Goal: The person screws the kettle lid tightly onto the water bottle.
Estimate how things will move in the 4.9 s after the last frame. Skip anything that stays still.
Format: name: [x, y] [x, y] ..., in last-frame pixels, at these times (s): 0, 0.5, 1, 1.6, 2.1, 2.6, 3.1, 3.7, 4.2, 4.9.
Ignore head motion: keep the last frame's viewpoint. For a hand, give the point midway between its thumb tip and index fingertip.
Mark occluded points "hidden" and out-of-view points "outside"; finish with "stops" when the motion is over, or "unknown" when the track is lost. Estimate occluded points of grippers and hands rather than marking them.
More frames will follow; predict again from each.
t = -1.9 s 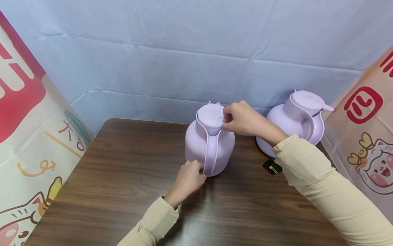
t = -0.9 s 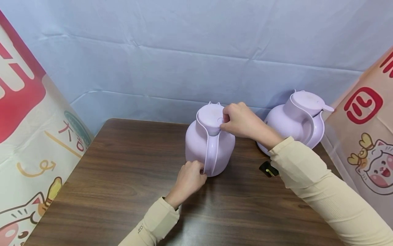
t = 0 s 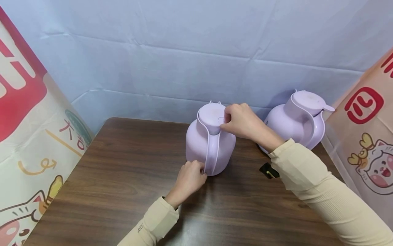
left hand: [206, 175] [211, 175] [214, 175] [215, 175] [218, 174] [215, 174] stops
right hand: [230, 125] [230, 124] [230, 127] [238, 138] [241, 153] [238, 158] [234, 159] stops

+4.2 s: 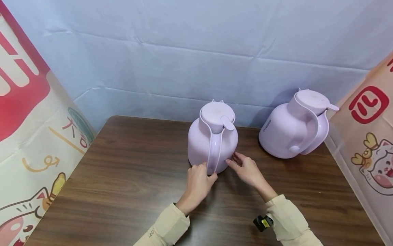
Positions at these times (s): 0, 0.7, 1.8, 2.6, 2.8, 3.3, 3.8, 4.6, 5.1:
lavender thermos kettle: [213, 141] [215, 141] [226, 138] [236, 134] [238, 132] [243, 129] [245, 127] [247, 124] [247, 122]
lavender kettle lid with lever: [217, 113] [220, 113] [235, 110] [246, 107] [249, 106] [254, 103] [256, 101] [259, 97] [258, 96]
left hand: [216, 173] [216, 173] [230, 169] [242, 165] [244, 164] [250, 160] [254, 156] [256, 152] [257, 149]
right hand: [235, 156] [236, 155] [247, 153] [256, 151] [258, 151] [262, 149] [264, 147] [265, 143] [264, 141]

